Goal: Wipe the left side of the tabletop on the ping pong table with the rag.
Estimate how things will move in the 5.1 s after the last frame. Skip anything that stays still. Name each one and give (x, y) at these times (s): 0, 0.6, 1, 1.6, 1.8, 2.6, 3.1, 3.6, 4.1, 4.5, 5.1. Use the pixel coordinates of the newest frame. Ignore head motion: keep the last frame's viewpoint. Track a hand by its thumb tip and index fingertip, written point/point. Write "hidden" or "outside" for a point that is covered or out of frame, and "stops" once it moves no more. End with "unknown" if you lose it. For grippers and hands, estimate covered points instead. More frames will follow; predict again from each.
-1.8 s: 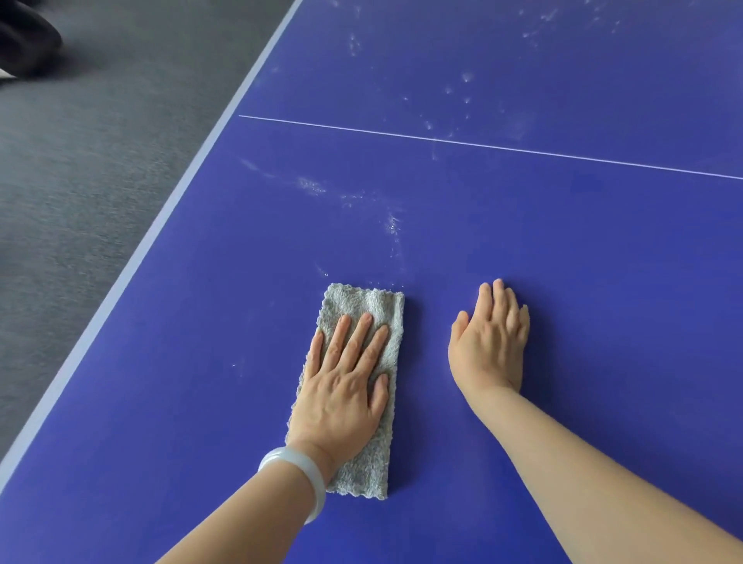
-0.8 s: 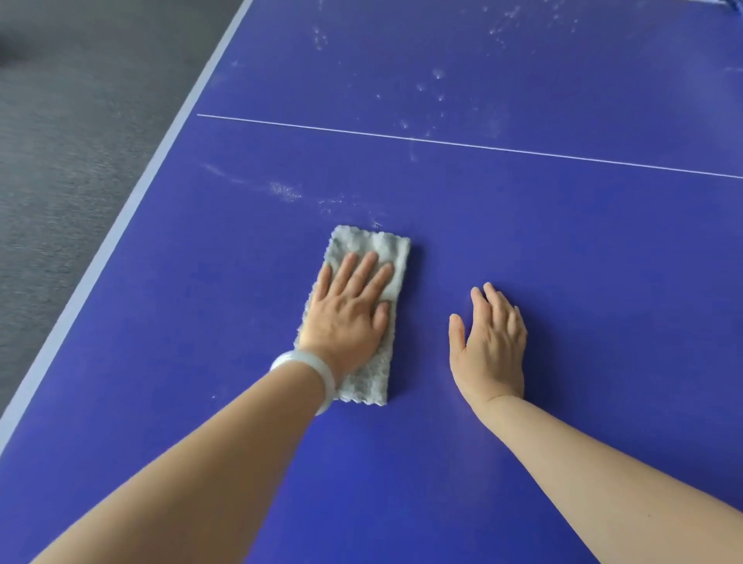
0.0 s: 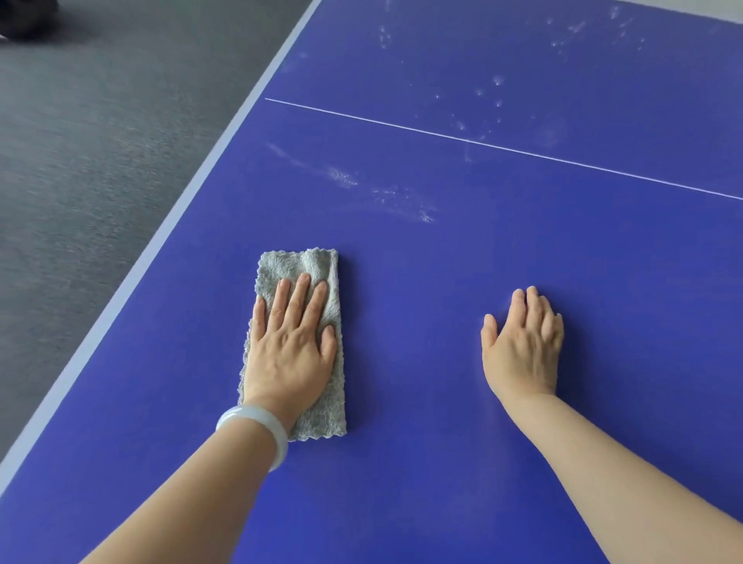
gray rag: (296, 342) (208, 349) (302, 432) (332, 499) (223, 427) (204, 522) (55, 557) outside outside (41, 531) (155, 423)
left hand: (326, 327)/(319, 285) (233, 328)/(223, 288) (336, 409)/(328, 355) (371, 480)/(360, 416) (250, 402)/(229, 353) (234, 481)/(192, 433) (78, 511)/(35, 466) (199, 536)/(164, 479) (13, 547)/outside (36, 470)/outside (180, 391)/(147, 352)
right hand: (493, 322)/(523, 301) (352, 331)/(374, 290) (356, 332)/(375, 294) (357, 326)/(373, 292) (352, 335)/(373, 293) (308, 428)/(333, 377) (281, 453)/(320, 391) (167, 420)/(162, 374) (163, 432)/(173, 378) (165, 426)/(175, 377) (289, 344)/(298, 299)

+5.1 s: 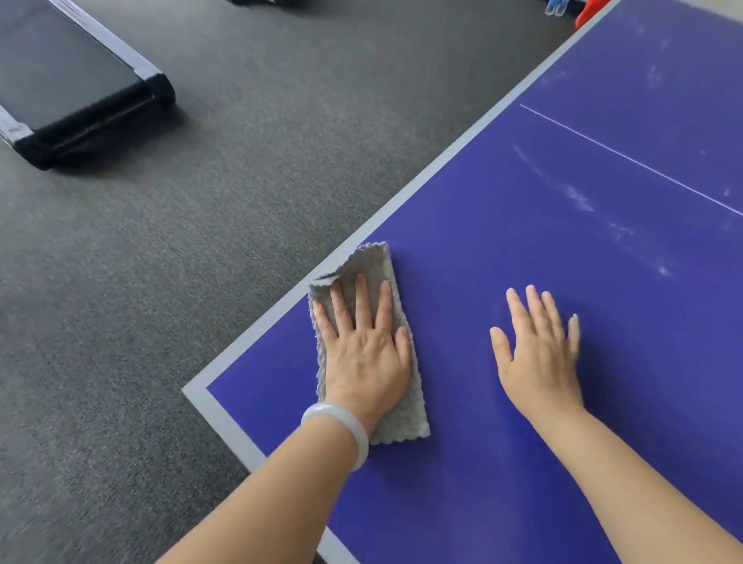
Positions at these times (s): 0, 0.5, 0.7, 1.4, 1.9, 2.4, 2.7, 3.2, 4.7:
gray rag: (369, 343) (433, 350) (446, 347) (478, 293) (467, 280) (471, 241) (491, 179) (479, 173) (570, 232)
left hand: (399, 327)/(380, 283) (464, 337)/(451, 291) (484, 335)/(474, 291) (376, 232)/(354, 211) (394, 186)/(389, 213) (404, 180)/(407, 204) (395, 185)/(395, 204) (406, 179)/(401, 208) (416, 177)/(402, 205)
right hand: (497, 331)/(518, 294) (508, 327)/(516, 299) (514, 326)/(523, 300) (523, 328)/(532, 304) (445, 238)/(457, 217) (436, 212)/(430, 188) (470, 146)/(482, 121) (455, 143)/(461, 125) (561, 196)/(591, 179)

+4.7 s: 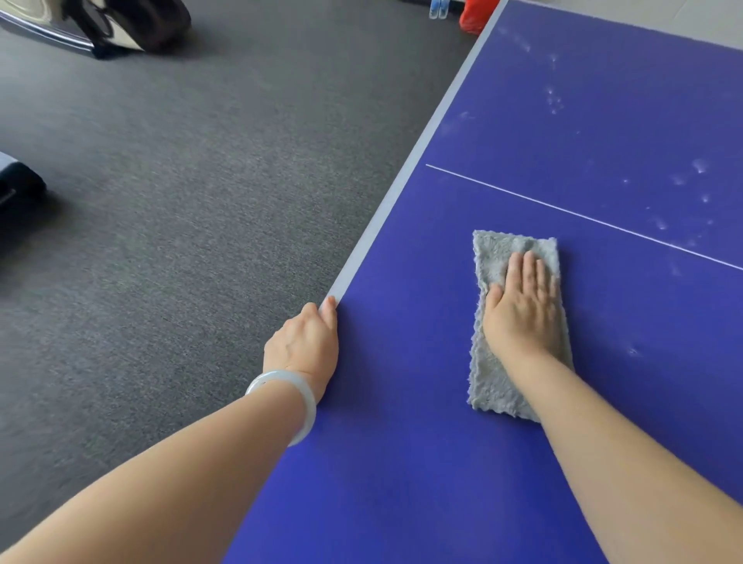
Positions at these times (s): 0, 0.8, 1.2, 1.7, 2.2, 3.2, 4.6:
gray rag: (519, 322) (524, 326) (581, 326) (602, 351) (665, 392) (652, 371) (675, 368)
left hand: (325, 298)/(318, 329) (387, 338)/(357, 300) (390, 337)/(358, 298) (392, 338)/(359, 300) (391, 340)/(361, 303) (592, 352)/(567, 305) (588, 350)/(566, 306)
right hand: (498, 282)/(525, 252) (508, 285)/(529, 252) (568, 289)/(601, 263) (585, 310)/(619, 283) (650, 347)/(689, 324) (633, 324)/(643, 287) (664, 324)/(677, 289)

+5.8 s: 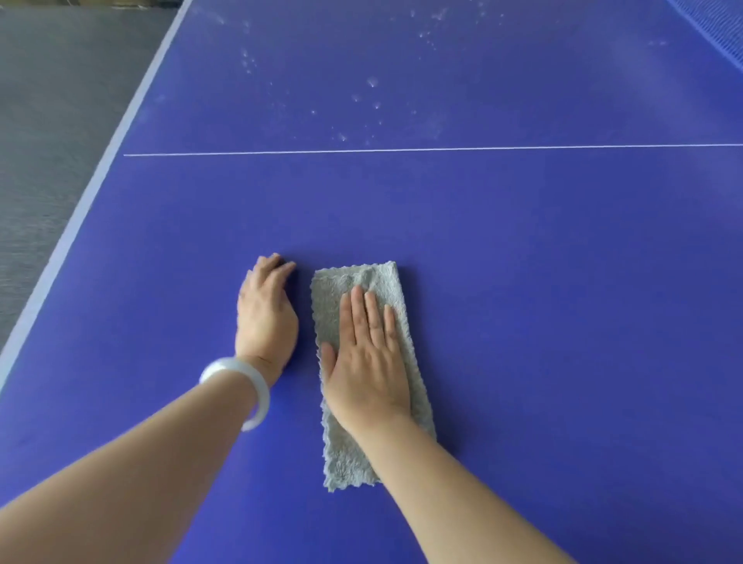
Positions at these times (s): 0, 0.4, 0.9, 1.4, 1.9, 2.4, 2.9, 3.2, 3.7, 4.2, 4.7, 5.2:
gray rag: (369, 372) (607, 358) (546, 414) (417, 550) outside outside outside (659, 529) (616, 420) (724, 322) (651, 290) (607, 238)
left hand: (270, 293)/(285, 262) (342, 339)/(323, 299) (312, 343)/(321, 302) (323, 432)/(342, 380) (349, 496)/(335, 436) (359, 493)/(351, 451) (558, 395)/(530, 347) (551, 396)/(536, 347) (560, 395)/(527, 354) (557, 362)/(546, 331) (583, 263)/(562, 228) (584, 259)/(566, 226)
right hand: (331, 338)/(357, 294) (586, 316)/(615, 289) (522, 375)/(531, 329) (356, 516)/(367, 445) outside/(468, 497) (715, 526)/(727, 466) outside (604, 498)/(591, 432) (581, 395)/(572, 342) (689, 289)/(694, 252) (616, 260)/(616, 223) (583, 211)/(577, 181)

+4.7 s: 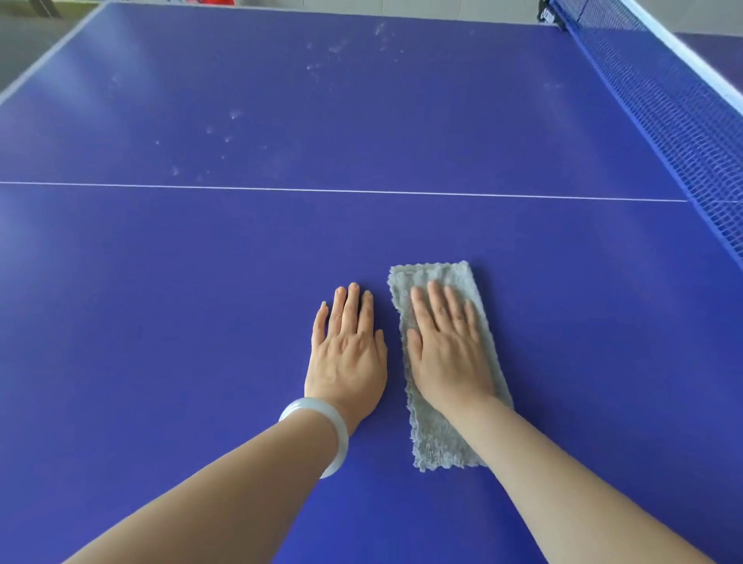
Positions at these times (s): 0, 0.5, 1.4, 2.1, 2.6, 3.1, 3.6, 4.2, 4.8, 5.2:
gray rag: (447, 363) (424, 298) (560, 280) (606, 390) (683, 375) (671, 300) (644, 266) (708, 285) outside (661, 453)
left hand: (372, 329)/(361, 287) (371, 325)/(363, 285) (373, 327)/(362, 288) (393, 359)/(406, 324) (535, 311)/(511, 274) (523, 308)/(512, 271) (526, 309)/(513, 271) (524, 311)/(510, 273) (509, 310)/(512, 289) (611, 439)/(579, 384)
right hand: (414, 326)/(422, 284) (397, 267)/(400, 233) (542, 246)/(558, 225) (580, 350)/(599, 312) (665, 332)/(686, 303) (653, 263)/(672, 241) (621, 234)/(633, 212) (688, 256)/(696, 236) outside (637, 429)/(616, 376)

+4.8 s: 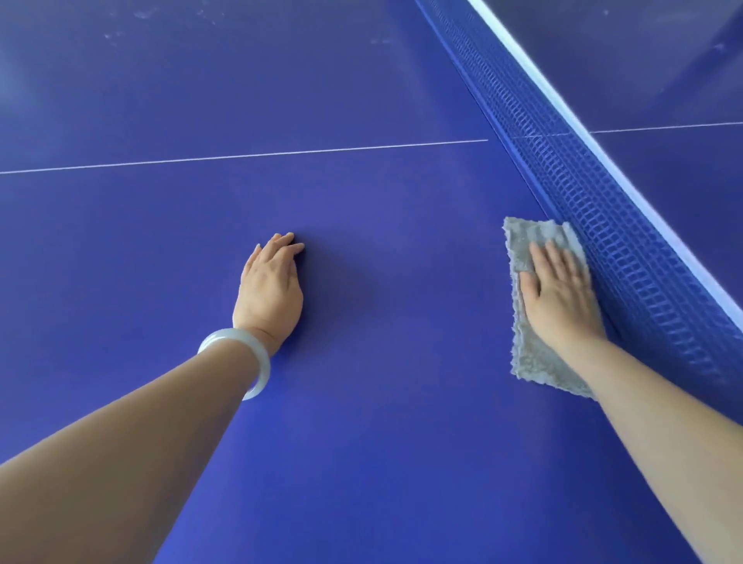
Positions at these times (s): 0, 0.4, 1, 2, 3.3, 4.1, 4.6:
gray rag: (554, 306) (417, 373) (451, 414) (507, 475) outside outside outside
left hand: (282, 261)/(295, 241) (354, 368)/(338, 322) (357, 372)/(339, 326) (319, 373)/(340, 337) outside/(314, 503) outside/(281, 515) outside
right hand: (528, 267)/(541, 242) (389, 354)/(383, 309) (417, 393)/(412, 347) (477, 433)/(499, 383) outside/(609, 548) outside outside/(368, 551)

